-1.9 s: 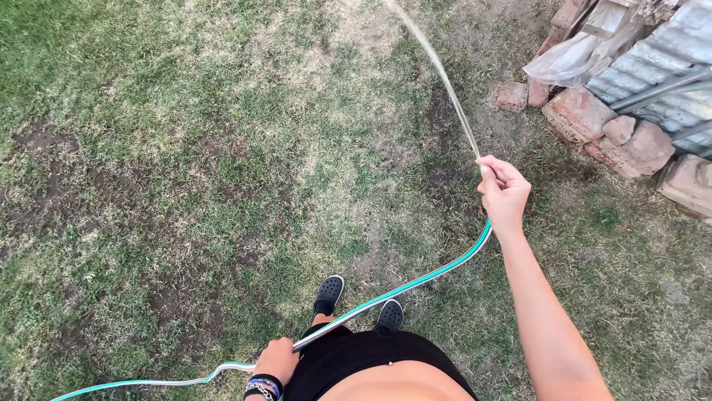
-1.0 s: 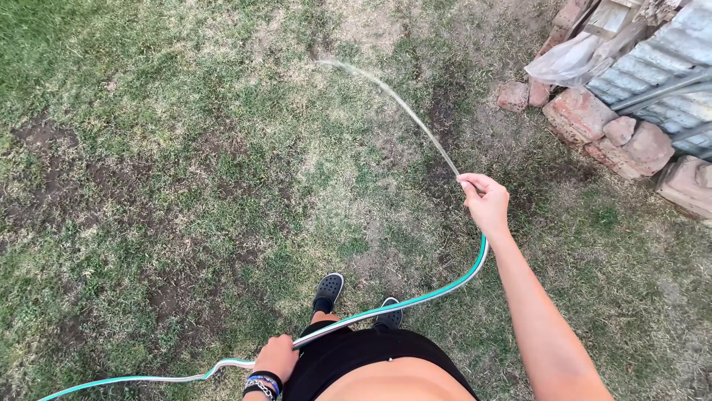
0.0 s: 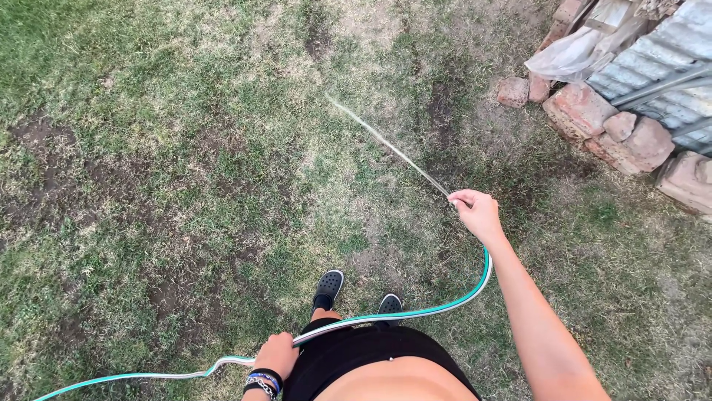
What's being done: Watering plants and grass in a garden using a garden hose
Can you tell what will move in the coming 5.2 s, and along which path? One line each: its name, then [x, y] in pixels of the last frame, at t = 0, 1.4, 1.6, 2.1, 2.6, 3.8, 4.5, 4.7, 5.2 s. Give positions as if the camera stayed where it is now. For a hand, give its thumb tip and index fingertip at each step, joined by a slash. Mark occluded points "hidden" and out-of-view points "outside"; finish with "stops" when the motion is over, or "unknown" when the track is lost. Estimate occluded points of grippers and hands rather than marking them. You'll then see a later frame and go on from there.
green and white garden hose: [400, 315] [397, 309] [399, 311] [398, 322] [397, 325] [399, 335] [419, 350] [420, 351] [429, 339]
left hand: [295, 346]/[289, 349] [294, 347]/[287, 350] [294, 347]/[287, 350] [293, 349]/[286, 352] [292, 351]/[283, 353] [296, 347]/[286, 346] [312, 357]/[301, 357] [312, 360]/[302, 360] [317, 358]/[306, 360]
right hand: [457, 201]/[447, 199] [463, 198]/[454, 193] [463, 201]/[454, 197] [458, 211]/[449, 207] [465, 214]/[457, 211] [483, 244]/[474, 238] [498, 269]/[490, 264] [496, 269]/[487, 265] [510, 236]/[500, 229]

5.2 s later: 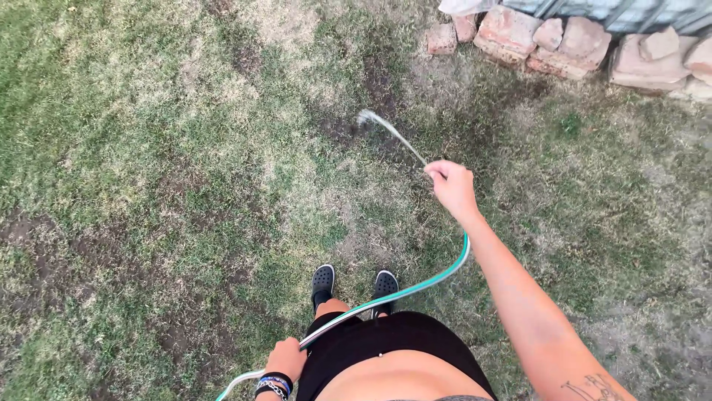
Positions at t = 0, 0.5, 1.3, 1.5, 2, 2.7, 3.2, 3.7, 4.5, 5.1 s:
green and white garden hose: [395, 295] [378, 226] [295, 144] [286, 136] [323, 166] [325, 171] stops
left hand: [305, 348]/[296, 353] [302, 321]/[300, 327] [226, 222]/[228, 223] [220, 205]/[219, 210] [274, 194]/[270, 193] [352, 165]/[351, 164] [353, 175]/[354, 177] [354, 174]/[353, 174] stops
right hand: [433, 172]/[422, 168] [404, 33]/[392, 28] [318, 19]/[319, 13] [315, 37]/[317, 33] [342, 93]/[341, 91] [352, 118]/[353, 119] [344, 119]/[344, 120] [343, 115]/[342, 115] [352, 109]/[352, 108] [359, 119]/[360, 120]

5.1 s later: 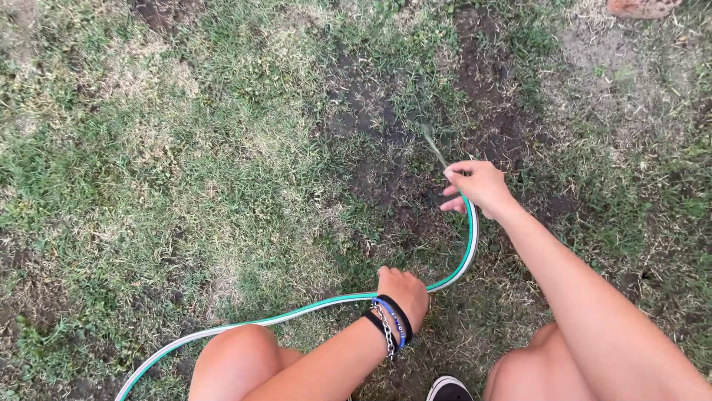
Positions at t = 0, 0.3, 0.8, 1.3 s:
green and white garden hose: [362, 296] [350, 323] [331, 336] [335, 332]
right hand: [447, 176]/[443, 174] [445, 204]/[439, 208] [446, 221]/[443, 220] [436, 214]/[436, 212]

